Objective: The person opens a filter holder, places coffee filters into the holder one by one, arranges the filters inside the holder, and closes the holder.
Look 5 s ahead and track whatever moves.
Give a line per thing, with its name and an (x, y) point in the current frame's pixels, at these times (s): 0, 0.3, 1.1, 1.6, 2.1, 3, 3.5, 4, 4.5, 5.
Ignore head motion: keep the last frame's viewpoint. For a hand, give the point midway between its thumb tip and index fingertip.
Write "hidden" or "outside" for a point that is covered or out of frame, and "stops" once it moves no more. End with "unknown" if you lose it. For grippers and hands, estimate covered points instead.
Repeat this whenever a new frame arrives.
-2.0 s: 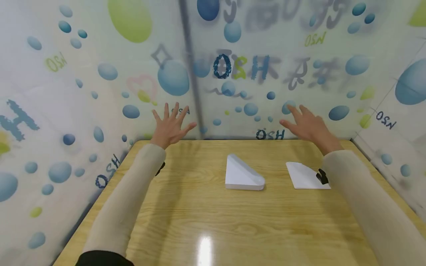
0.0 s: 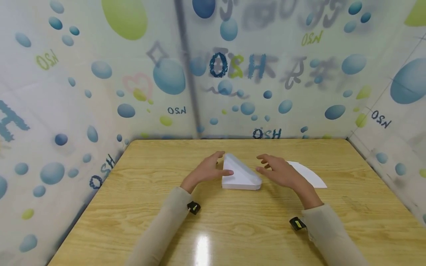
left hand: (225, 161) (227, 163) (229, 161) (229, 160) (229, 161) (228, 162) (227, 164) (227, 172) (227, 177) (228, 182)
right hand: (253, 163) (254, 163) (254, 164) (254, 165) (254, 165) (252, 163) (246, 162) (240, 163) (233, 167) (228, 171)

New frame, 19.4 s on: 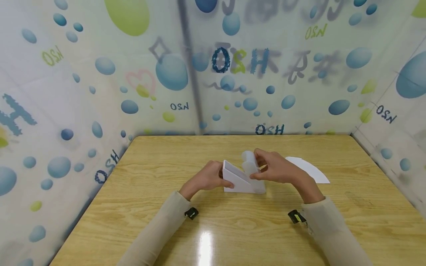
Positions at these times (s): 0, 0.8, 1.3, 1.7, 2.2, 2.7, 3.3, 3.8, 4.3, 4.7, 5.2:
right hand: (247, 171) (249, 170) (249, 170) (250, 169) (251, 169) (252, 169) (253, 169) (254, 169) (256, 169) stops

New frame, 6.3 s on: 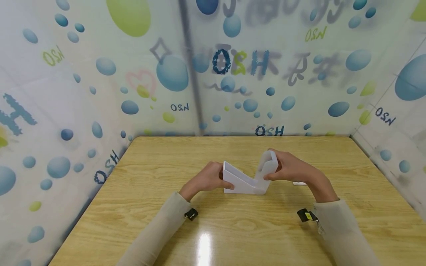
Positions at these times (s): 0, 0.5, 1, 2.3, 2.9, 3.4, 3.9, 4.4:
right hand: (260, 171) (261, 172) (262, 172) (266, 173) (268, 173) (269, 173) stops

